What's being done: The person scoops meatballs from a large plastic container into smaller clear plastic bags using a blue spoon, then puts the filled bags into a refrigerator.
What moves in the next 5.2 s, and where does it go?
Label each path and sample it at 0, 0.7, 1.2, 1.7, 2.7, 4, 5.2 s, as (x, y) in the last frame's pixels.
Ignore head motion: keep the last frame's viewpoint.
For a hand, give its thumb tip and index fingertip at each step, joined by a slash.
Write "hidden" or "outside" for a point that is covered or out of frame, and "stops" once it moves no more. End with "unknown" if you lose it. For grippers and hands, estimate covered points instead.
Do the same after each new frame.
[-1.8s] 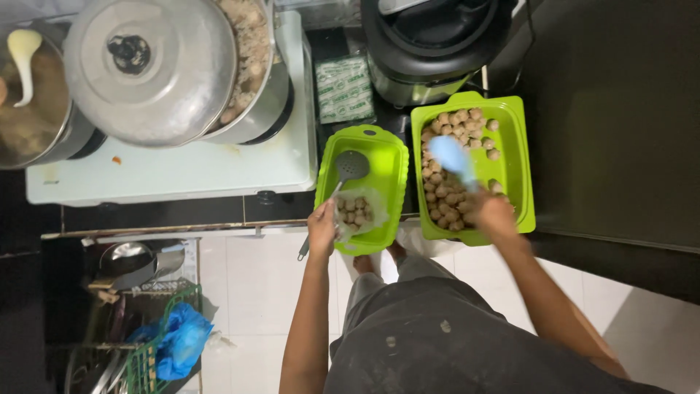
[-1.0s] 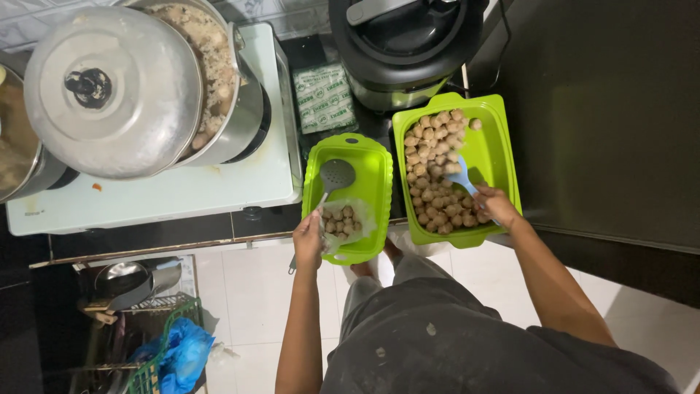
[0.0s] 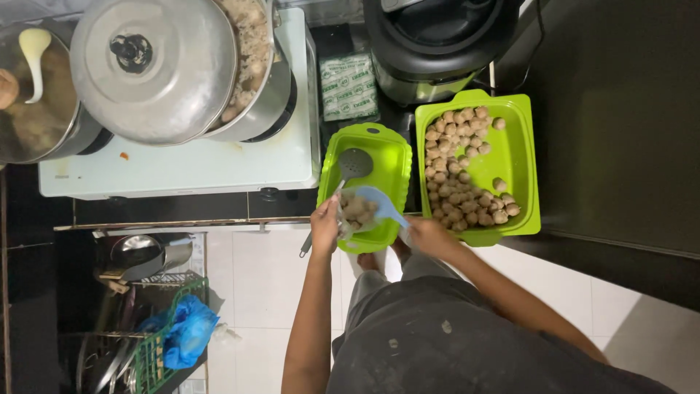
blue plastic spoon: (387, 210) (511, 201) (488, 198) (494, 196) (451, 164) (480, 186) (474, 157)
right hand: (410, 233)/(405, 218) (523, 230)/(524, 225) (497, 212)/(495, 203) (507, 212)/(505, 203) (451, 210)/(464, 190) (486, 198)/(485, 191) (488, 199)/(492, 193)

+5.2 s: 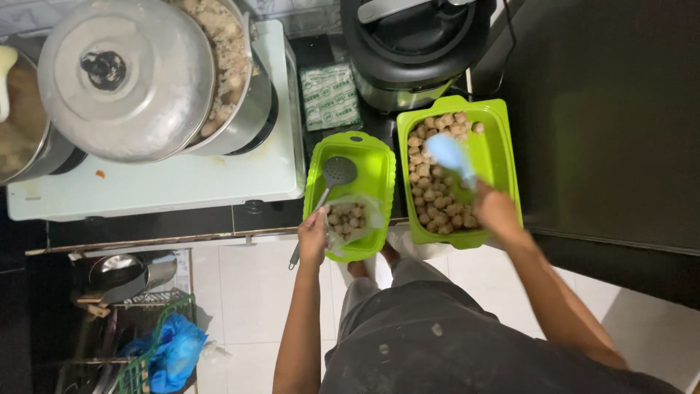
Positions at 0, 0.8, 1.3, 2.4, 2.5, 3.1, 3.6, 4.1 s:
blue plastic spoon: (458, 163) (499, 154) (465, 188) (371, 213) (371, 204) (501, 190) (471, 199) (477, 195)
right hand: (474, 204)/(478, 197) (506, 191)/(510, 180) (472, 200)/(468, 190) (393, 235)/(383, 220) (396, 235)/(388, 226) (514, 219)/(512, 215) (482, 213)/(478, 206) (487, 210)/(486, 203)

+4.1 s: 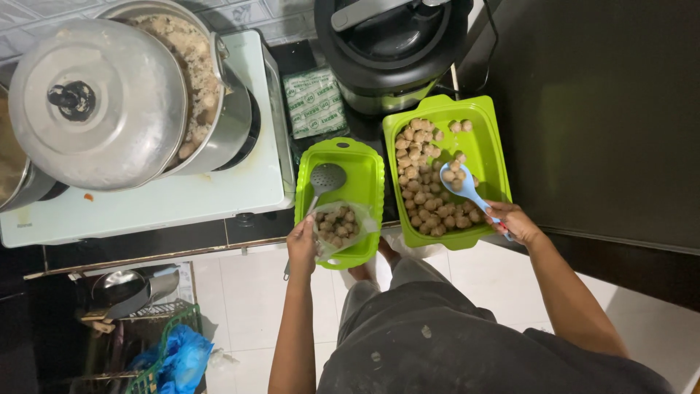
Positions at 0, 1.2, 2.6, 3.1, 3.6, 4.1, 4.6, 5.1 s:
blue plastic spoon: (471, 194) (473, 181) (455, 205) (456, 206) (459, 199) (394, 215) (467, 179) (476, 198)
right hand: (483, 209)/(482, 200) (485, 205)/(484, 196) (468, 215)/(464, 205) (469, 217)/(464, 207) (472, 213)/(469, 203) (422, 229)/(418, 219) (476, 212)/(478, 208) (484, 212)/(483, 204)

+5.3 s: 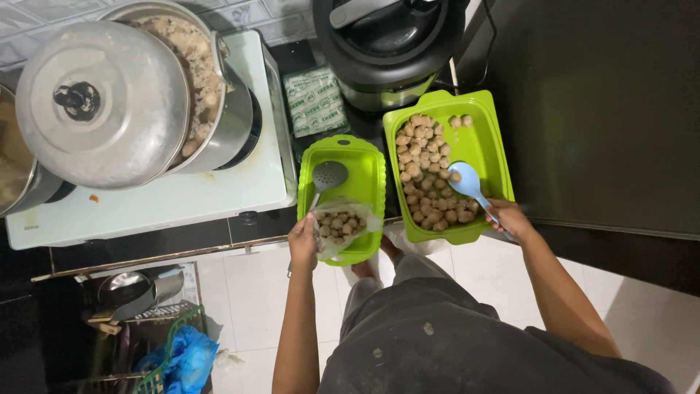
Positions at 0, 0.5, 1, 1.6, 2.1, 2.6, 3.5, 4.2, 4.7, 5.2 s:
blue plastic spoon: (477, 194) (430, 193) (488, 174) (466, 181) stops
clear plastic bag of meatballs: (342, 225) (345, 223) (346, 224) (335, 228) (329, 221) (337, 217) (342, 217) stops
left hand: (314, 215)/(316, 213) (316, 212)/(319, 210) (326, 219)/(316, 213) (325, 256)/(316, 257) (305, 250)/(300, 253) (327, 232)/(322, 231) (345, 201)/(337, 194) (340, 209)/(337, 205) (330, 208)/(329, 207) (325, 224)/(309, 210)
right hand: (486, 208)/(485, 200) (450, 219)/(446, 213) (481, 201)/(492, 184) (346, 225)/(361, 201) (356, 207)/(363, 206) (354, 206)/(351, 198) (333, 198)/(334, 197) (346, 213)/(346, 212) (352, 197)/(349, 197) (381, 194)/(379, 178)

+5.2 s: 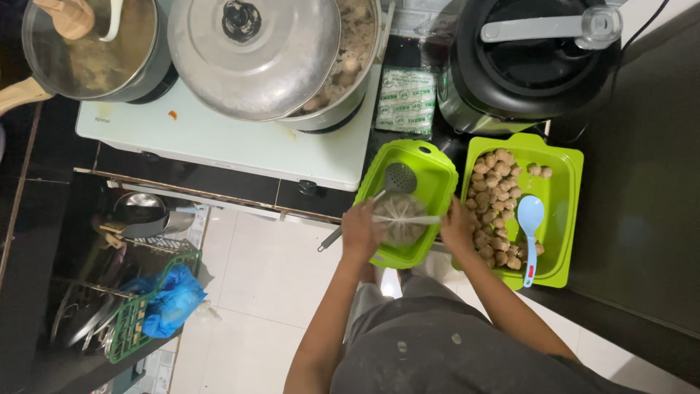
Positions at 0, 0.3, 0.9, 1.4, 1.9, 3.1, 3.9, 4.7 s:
left hand: (382, 224)/(373, 205) (396, 224)/(398, 208) (398, 213)/(403, 213) (383, 225)/(383, 223) (372, 221)/(372, 223) (399, 216)/(394, 208) (393, 217)/(394, 213) (397, 209)/(395, 207)
right hand: (443, 215)/(446, 199) (407, 227)/(401, 202) (404, 218)/(403, 211) (401, 231)/(408, 225) (412, 219)/(411, 220) (400, 221)/(398, 208) (392, 206)/(390, 205) (388, 222)/(388, 208)

